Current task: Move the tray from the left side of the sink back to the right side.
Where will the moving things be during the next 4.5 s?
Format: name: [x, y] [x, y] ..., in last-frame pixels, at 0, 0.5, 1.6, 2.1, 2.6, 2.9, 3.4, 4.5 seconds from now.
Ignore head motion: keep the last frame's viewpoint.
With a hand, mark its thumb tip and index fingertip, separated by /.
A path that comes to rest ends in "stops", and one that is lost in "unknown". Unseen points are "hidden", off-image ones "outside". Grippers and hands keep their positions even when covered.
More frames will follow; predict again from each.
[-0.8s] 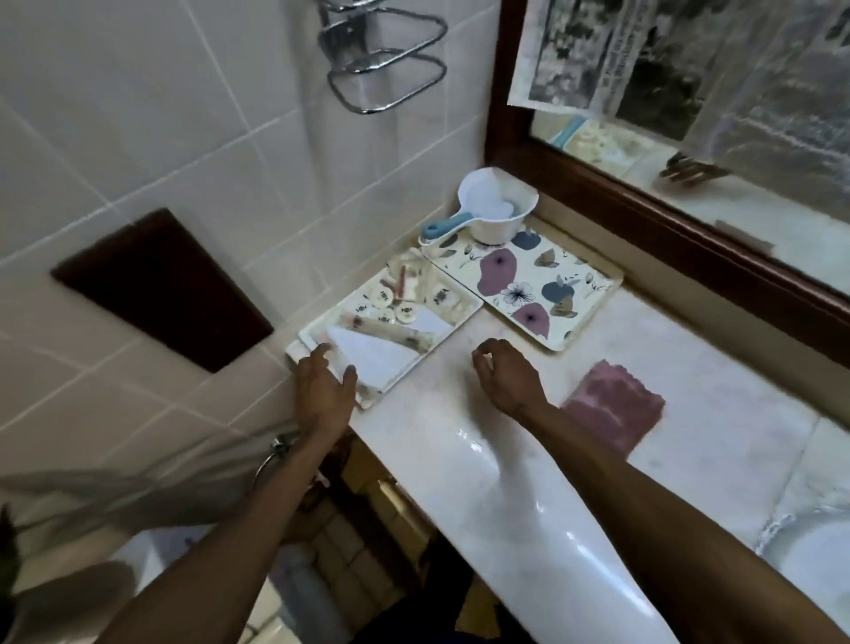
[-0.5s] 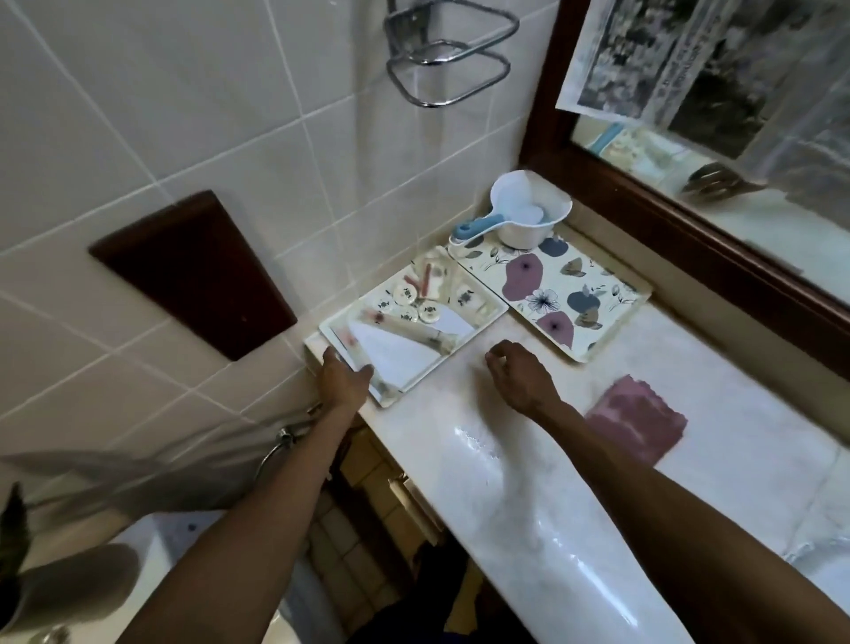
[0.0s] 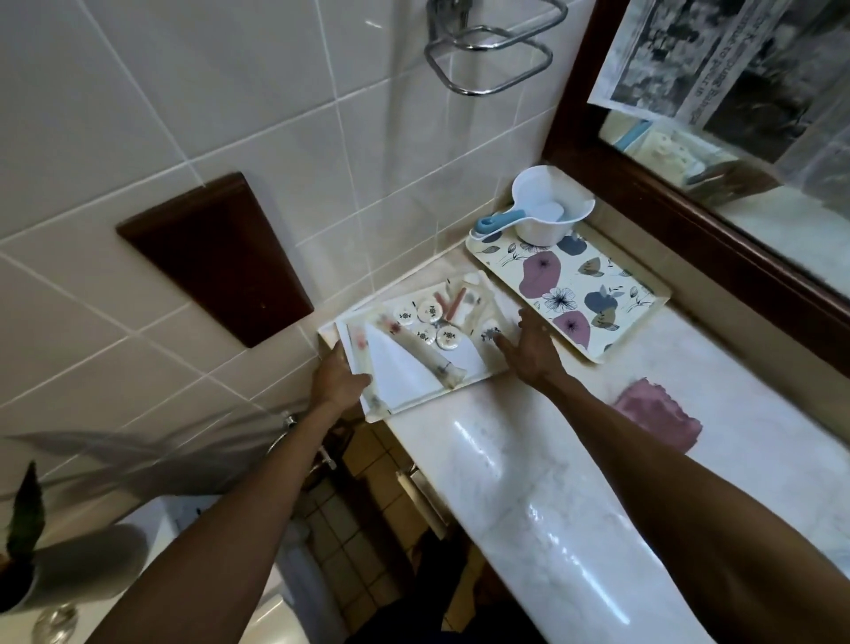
white tray of toiletries: [426, 345] [481, 391] outside outside outside outside outside outside
left hand: [368, 380]/[356, 348] [405, 398]/[403, 352] outside outside outside outside outside outside
right hand: [492, 335]/[522, 316] [543, 411]/[584, 379] outside outside outside outside outside outside

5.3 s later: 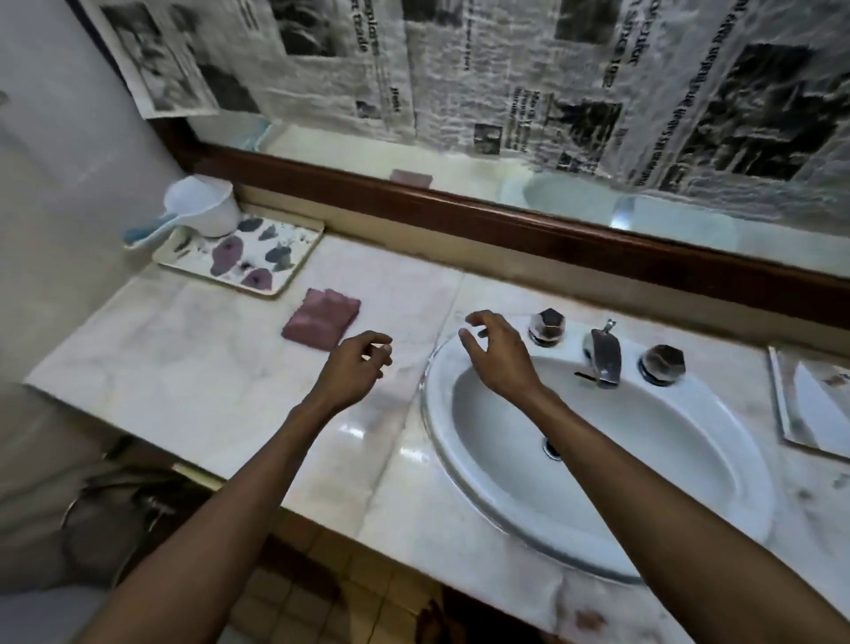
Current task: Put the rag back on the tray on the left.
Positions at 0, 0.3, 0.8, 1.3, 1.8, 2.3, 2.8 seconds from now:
pink rag: [320, 319] [320, 319] [335, 319] [314, 288] [283, 270] [284, 269] [268, 255]
left hand: [384, 349]/[392, 346] [321, 332]/[321, 329] [325, 310]/[309, 301] [305, 265]/[312, 263] [271, 242]/[271, 242] [267, 257]/[271, 245] [258, 254]/[271, 250]
right hand: [464, 331]/[468, 322] [404, 323]/[410, 318] [384, 307]/[392, 301] [362, 283]/[376, 283] [331, 289]/[357, 276] [330, 288]/[356, 275] [335, 293]/[355, 288]

